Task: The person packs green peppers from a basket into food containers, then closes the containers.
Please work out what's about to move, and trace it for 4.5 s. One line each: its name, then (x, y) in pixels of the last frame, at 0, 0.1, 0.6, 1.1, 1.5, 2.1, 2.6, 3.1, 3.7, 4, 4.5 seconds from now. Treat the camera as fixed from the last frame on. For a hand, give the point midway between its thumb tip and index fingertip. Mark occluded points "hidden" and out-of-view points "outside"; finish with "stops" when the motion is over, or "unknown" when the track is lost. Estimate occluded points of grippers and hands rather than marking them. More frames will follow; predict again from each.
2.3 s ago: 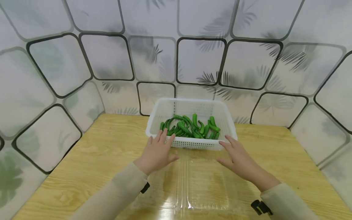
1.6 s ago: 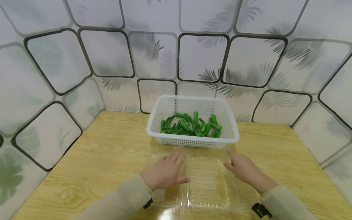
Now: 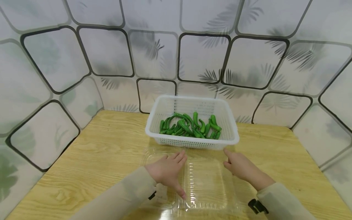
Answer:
green pepper with curved tip: (216, 126) (216, 126) (216, 126) (216, 126) (216, 126) (216, 126) (213, 126) (217, 123) (217, 123) (222, 121) (214, 127)
left hand: (187, 175) (187, 175) (189, 185) (190, 189) (190, 189) (193, 187) (196, 187) unknown
right hand: (223, 156) (223, 155) (223, 156) (222, 156) (219, 141) (218, 126) (214, 132) (215, 133) (218, 134) (220, 131) (214, 131)

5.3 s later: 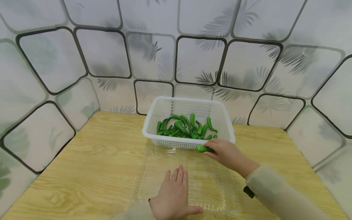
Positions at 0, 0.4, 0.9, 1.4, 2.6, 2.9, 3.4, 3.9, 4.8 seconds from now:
green pepper with curved tip: (206, 149) (202, 157) (201, 158) (202, 159) (198, 159) (199, 158) (200, 159) (205, 159) (205, 159)
right hand: (204, 151) (201, 157) (201, 160) (202, 161) (198, 160) (198, 159) (200, 159) (200, 156) (206, 133)

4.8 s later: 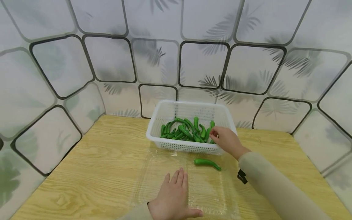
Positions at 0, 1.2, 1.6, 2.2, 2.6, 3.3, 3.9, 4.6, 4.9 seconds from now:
slender green pepper: (207, 134) (209, 138) (211, 141) (209, 138) (208, 132) (210, 132) (211, 135) (211, 137) (212, 138)

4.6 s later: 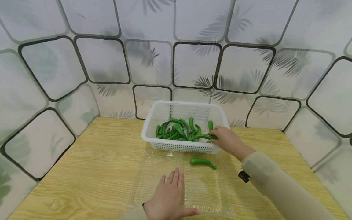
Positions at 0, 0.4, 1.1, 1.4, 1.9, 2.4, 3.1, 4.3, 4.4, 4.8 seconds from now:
slender green pepper: (206, 136) (206, 137) (207, 138) (206, 139) (206, 140) (205, 142) (205, 145) (202, 162) stops
right hand: (209, 139) (210, 139) (210, 140) (211, 141) (211, 142) (209, 145) (209, 148) (206, 164) stops

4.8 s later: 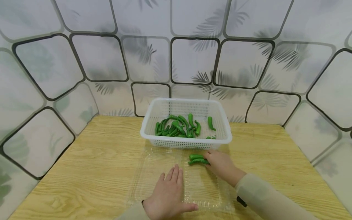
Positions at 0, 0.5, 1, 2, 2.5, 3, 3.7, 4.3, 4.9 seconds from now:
thick light green pepper: (198, 128) (198, 128) (198, 128) (198, 128) (198, 128) (198, 128) (198, 128) (203, 133) (204, 135)
right hand: (205, 164) (205, 162) (204, 163) (202, 153) (207, 130) (202, 130) (199, 133) (204, 134) (206, 134)

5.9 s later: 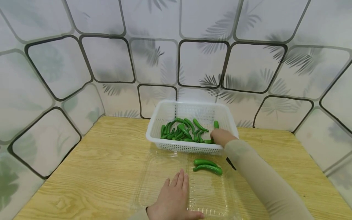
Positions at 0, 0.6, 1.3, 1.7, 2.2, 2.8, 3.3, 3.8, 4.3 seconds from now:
thick light green pepper: (210, 141) (210, 139) (208, 133) (208, 134) (209, 135) (209, 137) (210, 138) stops

